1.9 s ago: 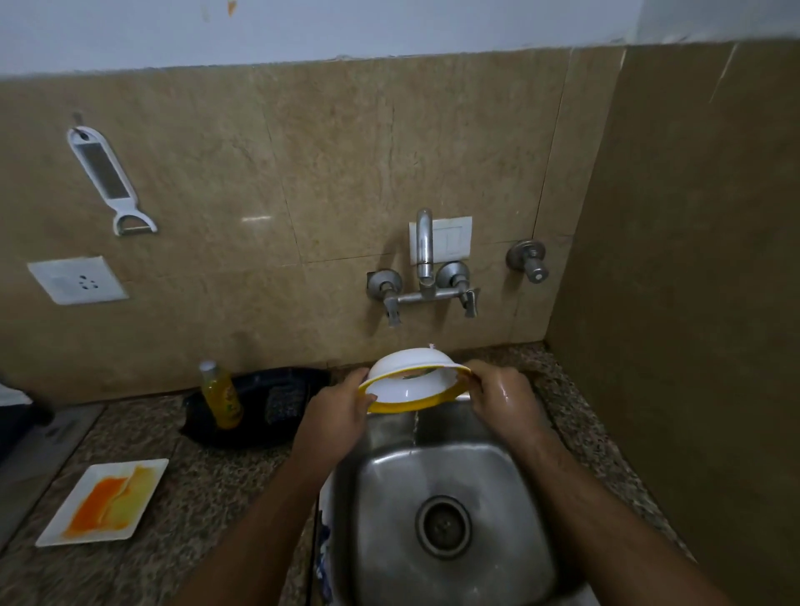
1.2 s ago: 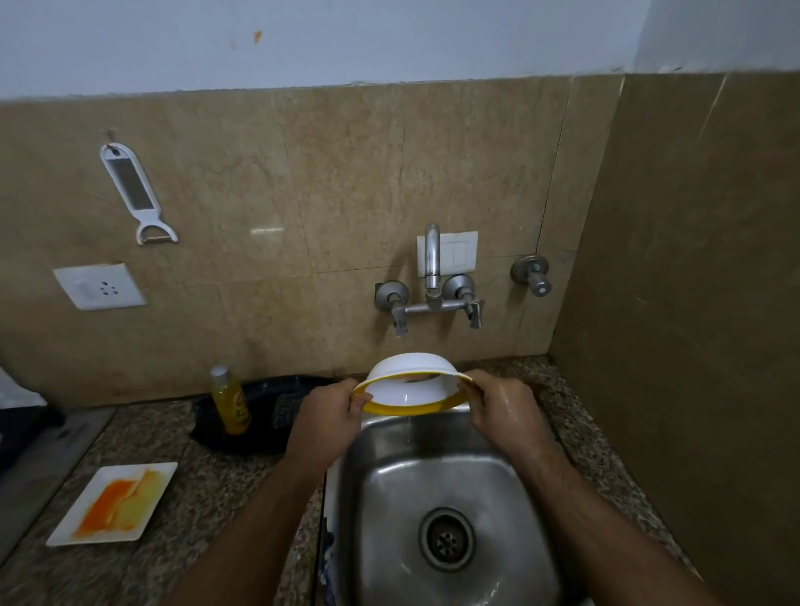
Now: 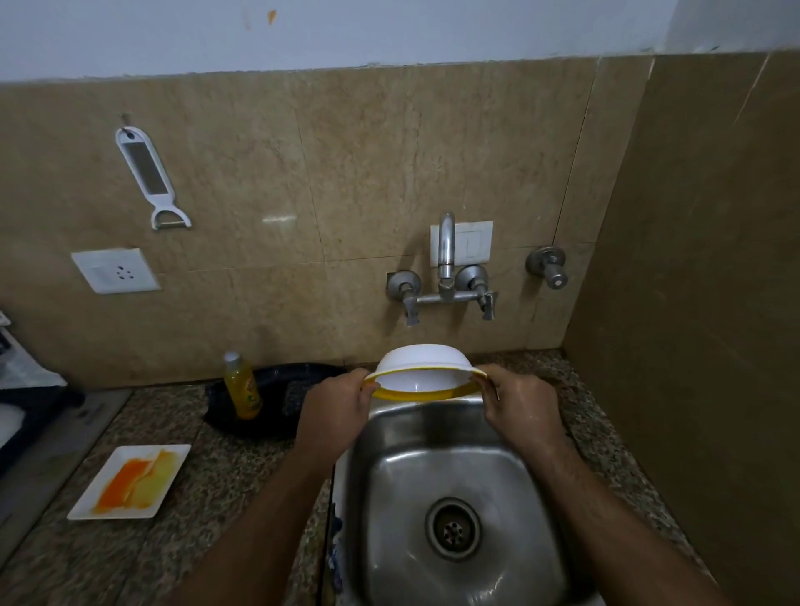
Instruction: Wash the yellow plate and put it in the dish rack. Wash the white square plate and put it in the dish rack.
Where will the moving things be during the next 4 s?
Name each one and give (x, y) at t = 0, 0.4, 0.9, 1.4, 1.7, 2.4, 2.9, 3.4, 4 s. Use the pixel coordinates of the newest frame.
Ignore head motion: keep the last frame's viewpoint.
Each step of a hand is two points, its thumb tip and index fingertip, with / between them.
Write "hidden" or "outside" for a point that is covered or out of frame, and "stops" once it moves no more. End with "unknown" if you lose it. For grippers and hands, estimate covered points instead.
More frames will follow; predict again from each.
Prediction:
yellow plate with white underside: (425, 372) (422, 366) (416, 383) (356, 407) (194, 417) outside outside outside outside
left hand: (374, 379)/(368, 384) (367, 374)/(368, 370) (366, 387)/(358, 395) (301, 417)/(298, 419) (98, 442)/(105, 448) outside outside outside outside
right hand: (477, 381)/(473, 369) (478, 386)/(470, 362) (472, 410)/(470, 395) (405, 408)/(400, 399) (231, 422)/(207, 382) outside outside outside outside/(0, 382)

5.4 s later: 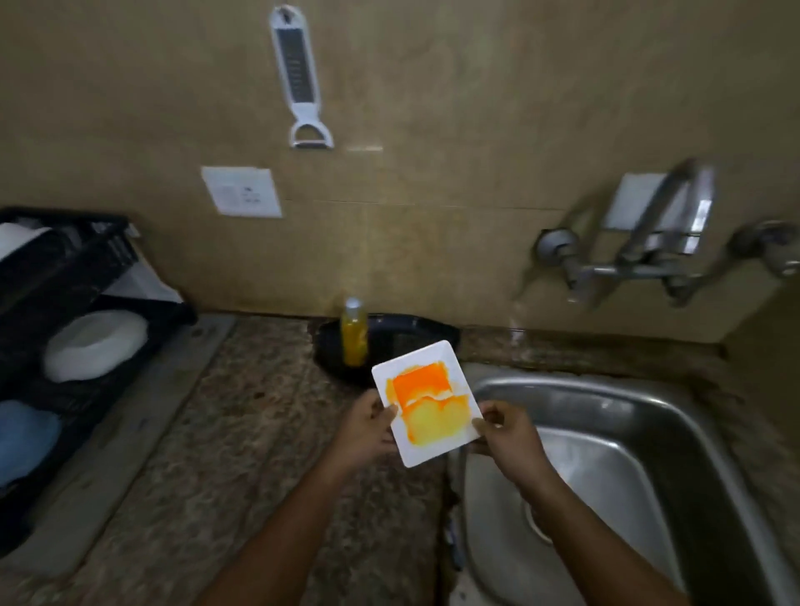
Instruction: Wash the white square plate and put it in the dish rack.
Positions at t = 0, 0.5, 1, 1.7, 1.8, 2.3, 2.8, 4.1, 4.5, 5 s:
white square plate: (428, 402) (565, 387) (578, 380) (591, 396) (586, 397) (588, 409) (585, 394) (601, 398) (602, 394) (601, 403)
left hand: (397, 405)/(399, 400) (541, 378)/(554, 379) (555, 369)/(563, 370) (562, 380)/(574, 381) (568, 382)/(581, 387) (578, 386)/(590, 388) (571, 359)/(580, 364) (583, 350)/(607, 362) stops
right hand: (476, 421)/(469, 422) (690, 294)/(708, 284) (688, 274)/(675, 298) (673, 344)/(661, 325) (623, 378)/(608, 349) (604, 415)/(592, 365) (628, 382)/(645, 350) (602, 406)/(591, 355) (601, 406)/(593, 353) (613, 405)/(592, 352)

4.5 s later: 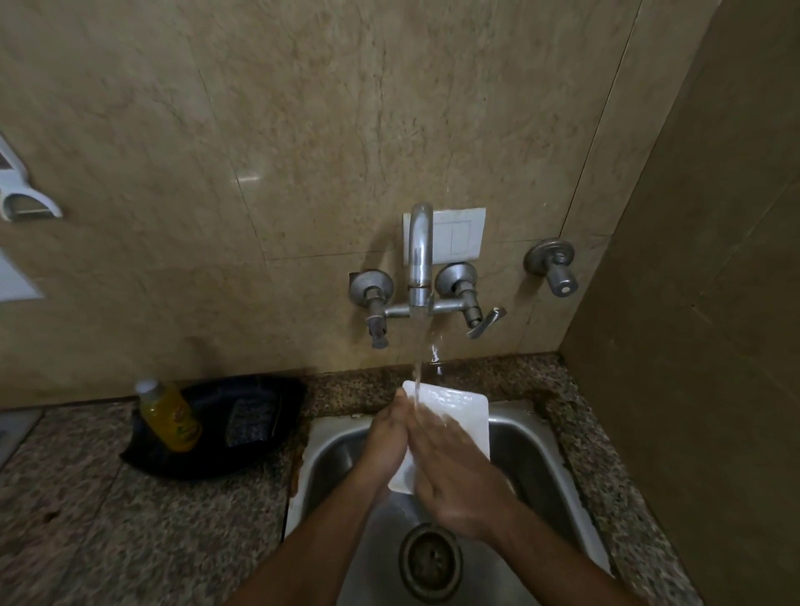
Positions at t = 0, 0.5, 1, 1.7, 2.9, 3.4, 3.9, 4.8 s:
white square plate: (442, 435) (442, 444) (426, 440) (406, 435) (398, 444) (395, 439) (391, 423) (399, 412)
left hand: (406, 392)/(428, 406) (406, 397)/(430, 408) (394, 397)/(412, 409) (374, 394)/(393, 409) (368, 396)/(383, 426) (364, 390)/(379, 418) (355, 378)/(374, 401) (357, 372)/(379, 390)
right hand: (417, 461)/(409, 401) (421, 461)/(408, 401) (408, 455)/(408, 398) (397, 460)/(401, 403) (408, 465)/(419, 411) (403, 468)/(409, 415) (396, 472)/(399, 415) (406, 487)/(397, 423)

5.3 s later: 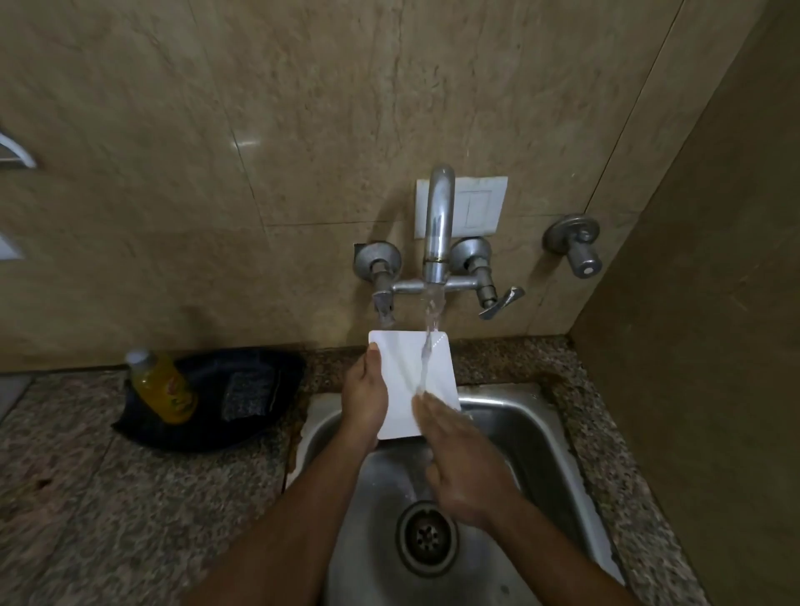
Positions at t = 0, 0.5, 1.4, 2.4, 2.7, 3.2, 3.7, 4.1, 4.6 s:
white square plate: (414, 384) (427, 381) (442, 377) (462, 385) (456, 388) (443, 400) (428, 396) (428, 394) (451, 384)
left hand: (370, 340)/(391, 354) (385, 341)/(401, 352) (399, 336)/(419, 351) (417, 345)/(437, 362) (410, 347)/(432, 365) (402, 355)/(425, 376) (386, 354)/(406, 379) (390, 349)/(410, 364) (409, 335)/(421, 347)
right hand: (421, 468)/(411, 397) (424, 465)/(410, 395) (429, 452)/(416, 389) (429, 442)/(424, 373) (419, 423)/(422, 368) (408, 422)/(407, 365) (409, 428)/(409, 374) (408, 440)/(411, 381) (469, 388)/(475, 369)

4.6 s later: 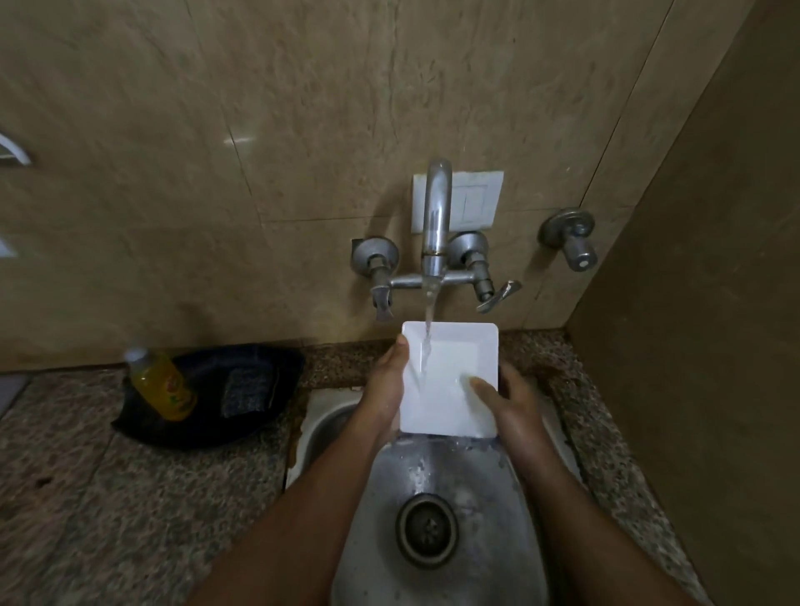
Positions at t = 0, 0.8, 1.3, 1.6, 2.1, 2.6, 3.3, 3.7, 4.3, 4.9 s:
white square plate: (450, 379) (421, 382) (427, 411) (410, 403) (431, 390) (413, 375) (402, 408) (430, 409) (398, 379) (445, 379)
left hand: (409, 330)/(421, 343) (393, 369)/(406, 363) (408, 385)/(422, 381) (396, 387)/(408, 375) (398, 376)/(419, 374) (377, 366)/(392, 364) (361, 388)/(378, 386) (385, 391)/(404, 390) (357, 369)/(372, 370) (407, 385)/(419, 370)
right hand: (468, 383)/(474, 363) (398, 409)/(407, 354) (414, 382)/(426, 343) (407, 390)/(409, 346) (408, 409)/(402, 361) (451, 392)/(458, 350) (432, 408)/(424, 382) (466, 412)/(452, 382) (431, 371)/(417, 353) (480, 383)/(465, 362)

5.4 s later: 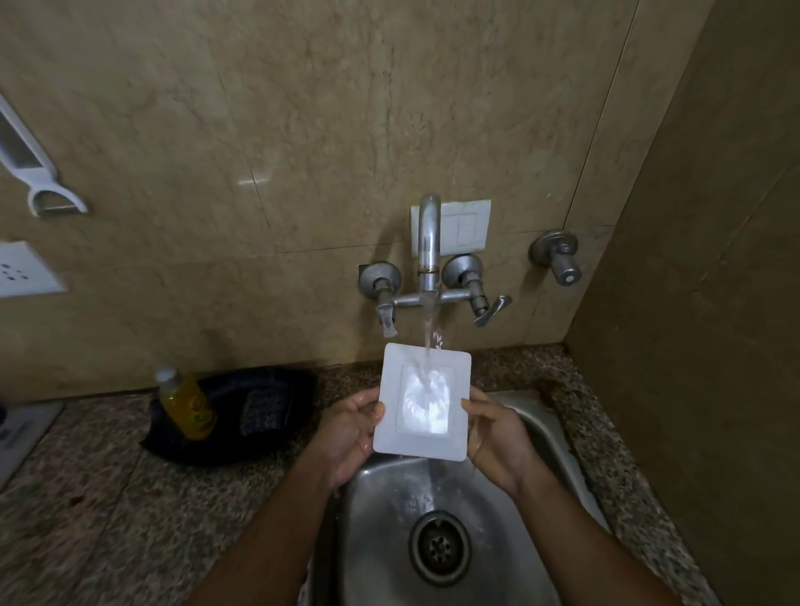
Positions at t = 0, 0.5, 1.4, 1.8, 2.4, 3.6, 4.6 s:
white square plate: (424, 402) (454, 439) (438, 407) (434, 400) (406, 418) (393, 450) (387, 441)
left hand: (384, 409)/(395, 392) (401, 421)/(420, 405) (412, 397)/(419, 376) (405, 389)/(408, 363) (366, 429)/(372, 408) (352, 446)/(331, 454) (345, 435)/(340, 429)
right hand: (461, 405)/(446, 385) (462, 438)/(445, 419) (483, 306)/(483, 312) (481, 315)/(478, 317) (445, 414)/(443, 388) (432, 443)/(440, 438) (430, 436)/(432, 428)

